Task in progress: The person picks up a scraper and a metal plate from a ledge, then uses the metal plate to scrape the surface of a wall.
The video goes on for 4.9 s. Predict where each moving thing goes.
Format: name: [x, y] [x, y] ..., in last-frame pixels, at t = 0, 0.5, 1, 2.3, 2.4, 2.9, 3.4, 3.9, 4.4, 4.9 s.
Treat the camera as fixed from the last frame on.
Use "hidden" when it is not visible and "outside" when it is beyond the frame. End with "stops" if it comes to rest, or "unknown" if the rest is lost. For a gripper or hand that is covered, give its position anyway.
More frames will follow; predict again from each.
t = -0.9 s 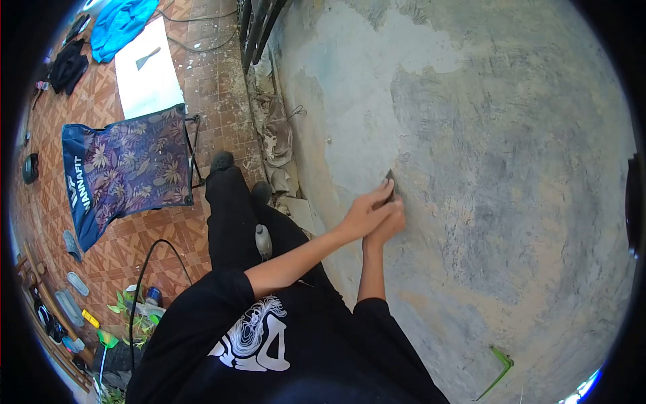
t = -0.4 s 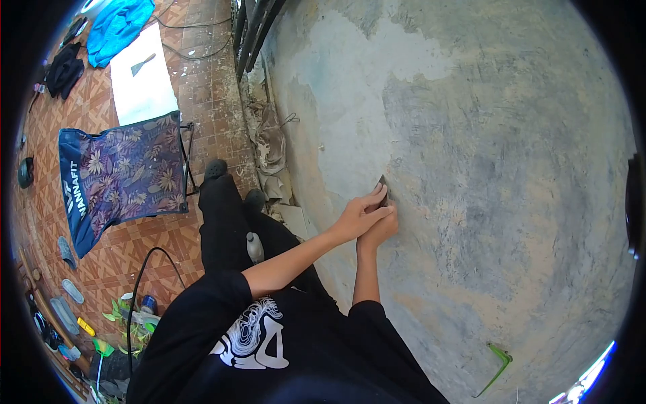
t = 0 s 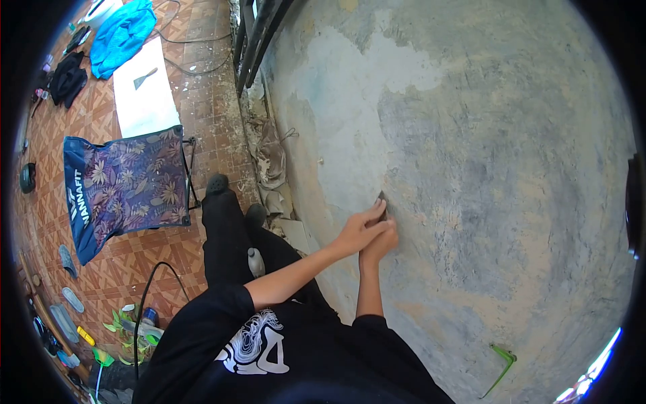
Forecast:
dark metal scraper blade: [383, 206] [381, 202] [384, 200] [381, 200] [385, 206] [382, 201] [381, 192] [386, 201] [379, 192] [387, 199]

